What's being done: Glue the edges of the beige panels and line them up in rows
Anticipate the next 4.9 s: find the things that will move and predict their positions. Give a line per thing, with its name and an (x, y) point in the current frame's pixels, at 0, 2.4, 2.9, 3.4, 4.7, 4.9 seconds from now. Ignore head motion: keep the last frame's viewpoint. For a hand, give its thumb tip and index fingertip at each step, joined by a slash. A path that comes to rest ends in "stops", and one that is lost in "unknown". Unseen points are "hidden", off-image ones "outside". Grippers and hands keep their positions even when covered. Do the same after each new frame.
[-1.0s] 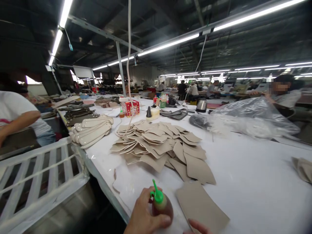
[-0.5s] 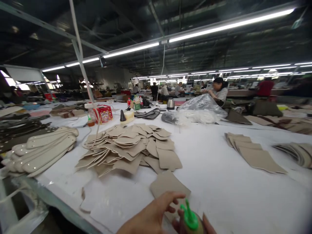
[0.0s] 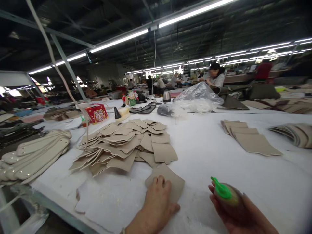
glue bottle with green nozzle: hidden (234, 209) hidden hidden (213, 192) (213, 189)
left hand: (178, 209)/(172, 189) (173, 194)/(172, 185) (175, 195)/(174, 188) (171, 196)/(179, 188) (172, 194)/(182, 184) (172, 193)/(182, 184)

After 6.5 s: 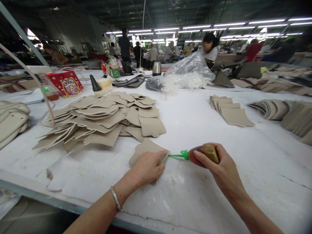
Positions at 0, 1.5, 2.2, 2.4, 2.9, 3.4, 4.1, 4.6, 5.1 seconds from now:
glue bottle with green nozzle: (202, 155) (195, 176) (199, 171) (202, 165) (196, 175) (201, 164) (206, 160) stops
right hand: (196, 151)/(202, 149) (190, 168)/(193, 164) (195, 165)/(199, 159) (196, 163)/(200, 158) (193, 168)/(196, 161) (196, 159)/(200, 153) (200, 155)/(207, 149) (201, 154)/(207, 151) (200, 153)/(206, 152)

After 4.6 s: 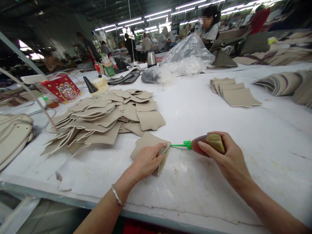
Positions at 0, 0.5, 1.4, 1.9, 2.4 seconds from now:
glue bottle with green nozzle: (207, 145) (205, 145) (205, 149) (202, 159) (198, 170)
right hand: (200, 141)/(207, 137) (199, 141)/(206, 139) (198, 146)/(204, 143) (194, 155)/(200, 151) (191, 164)/(195, 159)

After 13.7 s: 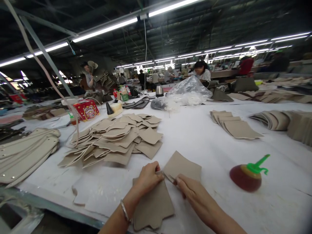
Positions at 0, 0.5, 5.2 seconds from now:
beige panel: (153, 203) (154, 209) (153, 202)
small black thread snips: (175, 181) (163, 177) hidden
left hand: (162, 177)/(161, 175) (160, 182)/(162, 179) (167, 182)/(168, 181)
right hand: (177, 176)/(178, 190) (166, 172)/(169, 183) unknown

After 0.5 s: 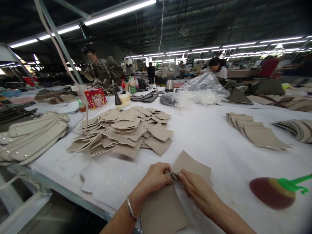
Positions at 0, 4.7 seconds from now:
beige panel: (163, 209) (163, 202)
left hand: (172, 182)/(173, 179) (179, 183)/(179, 181)

